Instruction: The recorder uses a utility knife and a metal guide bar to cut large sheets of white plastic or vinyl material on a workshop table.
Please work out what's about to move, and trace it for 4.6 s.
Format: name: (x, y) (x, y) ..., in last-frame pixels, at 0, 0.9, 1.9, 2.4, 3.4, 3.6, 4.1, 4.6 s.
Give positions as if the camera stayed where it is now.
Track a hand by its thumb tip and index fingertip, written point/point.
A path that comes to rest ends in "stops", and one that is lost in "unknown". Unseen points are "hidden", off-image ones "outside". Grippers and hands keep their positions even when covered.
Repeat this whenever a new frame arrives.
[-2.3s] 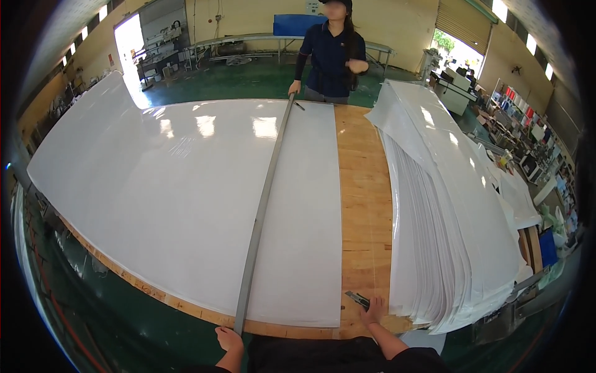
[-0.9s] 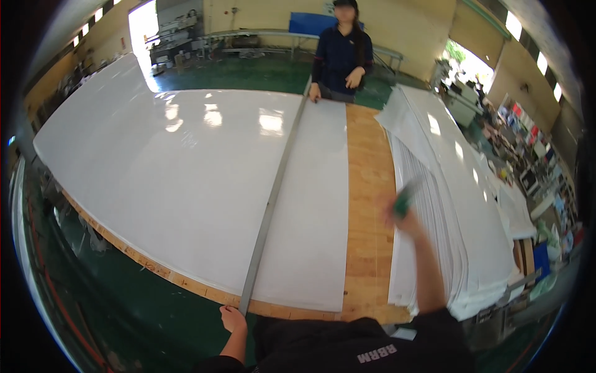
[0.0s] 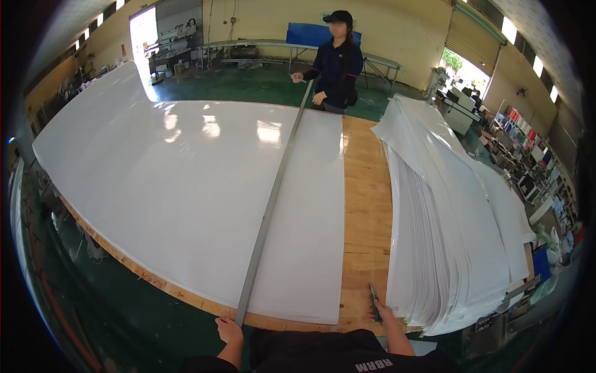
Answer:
green utility knife: (375, 302) (373, 301) (508, 260) (501, 248) (511, 220) (476, 251) (465, 272) (486, 277)
long metal guide bar: (269, 213) (266, 219) (260, 218) (270, 194) (264, 221) stops
glossy white plastic sheet: (461, 191) (461, 191) (473, 198) (476, 195) (467, 172) (462, 179) (471, 215) (469, 199)
right hand: (375, 300)/(372, 307) (371, 303)/(372, 308) (514, 253)/(503, 256) (506, 242)/(498, 244) (507, 217)/(514, 218) (470, 257)/(480, 254) (460, 276)/(455, 274) (484, 282)/(472, 282)

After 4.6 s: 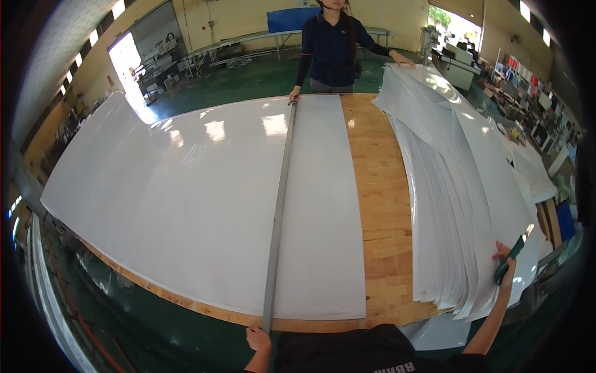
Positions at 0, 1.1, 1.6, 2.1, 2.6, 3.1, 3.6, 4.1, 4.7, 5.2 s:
green utility knife: (513, 253) (520, 234) (516, 232) (516, 236) (513, 231) (510, 221) (510, 216) (470, 248) (352, 283) (364, 287)
glossy white plastic sheet: (486, 168) (484, 163) (490, 153) (488, 168) (479, 169) (476, 164) (475, 159) (467, 122) stops
right hand: (511, 258)/(499, 258) (520, 232)/(507, 236) (514, 230)/(508, 236) (514, 234)/(508, 236) (510, 231)/(503, 235) (505, 223)/(502, 224) (506, 217)/(504, 218) (457, 251)/(456, 246) (351, 294)/(359, 290) (357, 293)/(360, 295)

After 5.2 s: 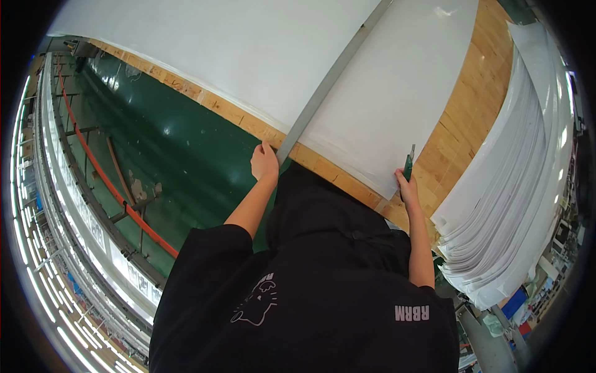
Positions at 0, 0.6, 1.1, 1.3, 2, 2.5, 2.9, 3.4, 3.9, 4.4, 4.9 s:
green utility knife: (408, 169) (450, 145) (469, 73) (462, 55) outside outside (419, 8) (382, 58) (336, 127) (322, 151) (340, 129)
long metal guide bar: (359, 37) (366, 31) (357, 40) (356, 53) (341, 89) (352, 84) (363, 61) (369, 34) stops
left hand: (264, 142)/(266, 147) (286, 143)/(269, 149) (282, 149)/(265, 154) (281, 155)/(265, 157) (264, 184)/(242, 179) (272, 172)/(249, 172) (287, 154)/(258, 155) (290, 148)/(270, 153) (290, 143)/(271, 150) (278, 140)/(269, 150) (267, 142)/(268, 148)
right hand: (398, 169)/(397, 172) (444, 156)/(458, 151) (476, 77)/(481, 77) (475, 49)/(472, 50) outside outside outside/(413, 5) (386, 44)/(376, 56) (339, 104)/(330, 116) (321, 128)/(314, 139) (329, 110)/(329, 122)

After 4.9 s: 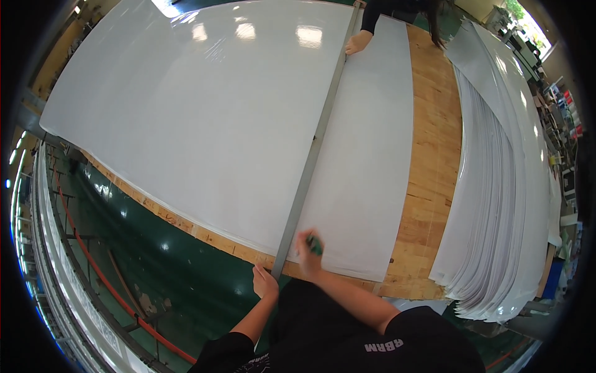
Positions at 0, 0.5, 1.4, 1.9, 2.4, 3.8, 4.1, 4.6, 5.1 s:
green utility knife: (314, 244) (399, 163) (372, 71) (359, 59) (351, 94) (340, 119) (338, 123) (332, 164) (309, 251)
long metal guide bar: (319, 139) (312, 140) (316, 152) (317, 163) (319, 155) (316, 155) (316, 156) (319, 146) (319, 137)
left hand: (258, 264)/(262, 268) (258, 264)/(261, 270) (260, 274)/(254, 278) (256, 283)/(248, 289) (263, 273)/(259, 278) (262, 269)/(261, 276) (263, 267)/(262, 274) (266, 264)/(263, 272) (266, 261)/(263, 270)
right hand: (299, 232)/(303, 241) (408, 155)/(405, 153) (378, 62)/(370, 69) (357, 46)/(355, 55) (350, 81)/(347, 92) (341, 106)/(337, 113) (336, 110)/(332, 119) (333, 149)/(328, 158) (307, 238)/(305, 244)

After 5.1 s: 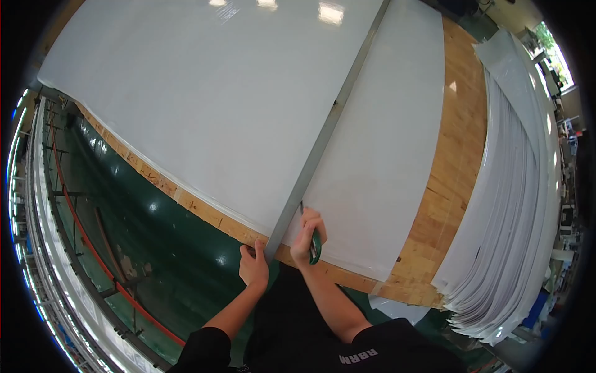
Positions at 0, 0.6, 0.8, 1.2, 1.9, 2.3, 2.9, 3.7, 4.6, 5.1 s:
green utility knife: (314, 239) (306, 273) (318, 271) (305, 244) (315, 243) (436, 217) (465, 229) (400, 198) (327, 176) (304, 173)
long metal guide bar: (339, 105) (332, 115) (329, 120) (323, 127) (316, 125) (255, 202) stops
left hand: (258, 242)/(253, 250) (241, 243)/(247, 244) (242, 243)/(251, 245) (247, 239)/(253, 245) (251, 243)/(245, 244) (286, 238)/(299, 236) (282, 227)/(301, 222) (290, 223)/(307, 218) (305, 223)/(313, 220) (308, 225)/(315, 222)
right hand: (315, 222)/(309, 229) (298, 259)/(294, 265) (309, 257)/(311, 256) (307, 247)/(297, 223) (315, 247)/(308, 225) (426, 221)/(435, 206) (467, 225)/(474, 220) (410, 186)/(402, 185) (322, 176)/(331, 159) (293, 181)/(300, 165)

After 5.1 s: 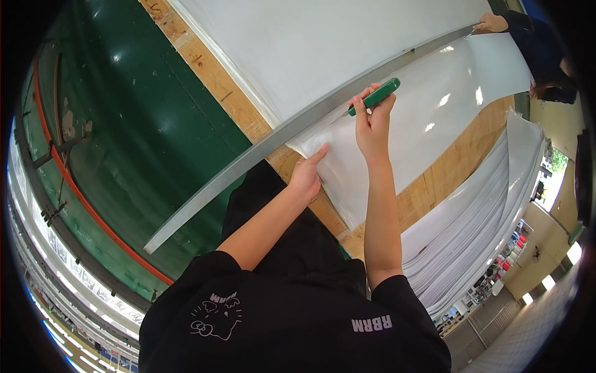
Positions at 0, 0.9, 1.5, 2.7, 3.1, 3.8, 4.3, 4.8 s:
green utility knife: (372, 99) (368, 92) (362, 107) (347, 105) (350, 108) (345, 112) (341, 119) (343, 149)
white plastic sheet strip: (414, 117) (410, 115) (408, 119) (404, 121) (405, 121) (402, 123) (399, 125) (411, 118)
left hand: (327, 145)/(329, 144) (328, 146)/(330, 144) (328, 147)/(329, 142) (317, 144)/(322, 139) (318, 145)/(322, 138) (318, 145)/(323, 140) (318, 146)/(323, 142) (330, 159)/(333, 153)
right hand: (358, 98)/(372, 88) (353, 93)/(367, 81) (343, 108)/(358, 99) (329, 108)/(345, 102) (334, 107)/(349, 105) (327, 113)/(342, 107) (320, 121)/(337, 112) (327, 144)/(346, 133)

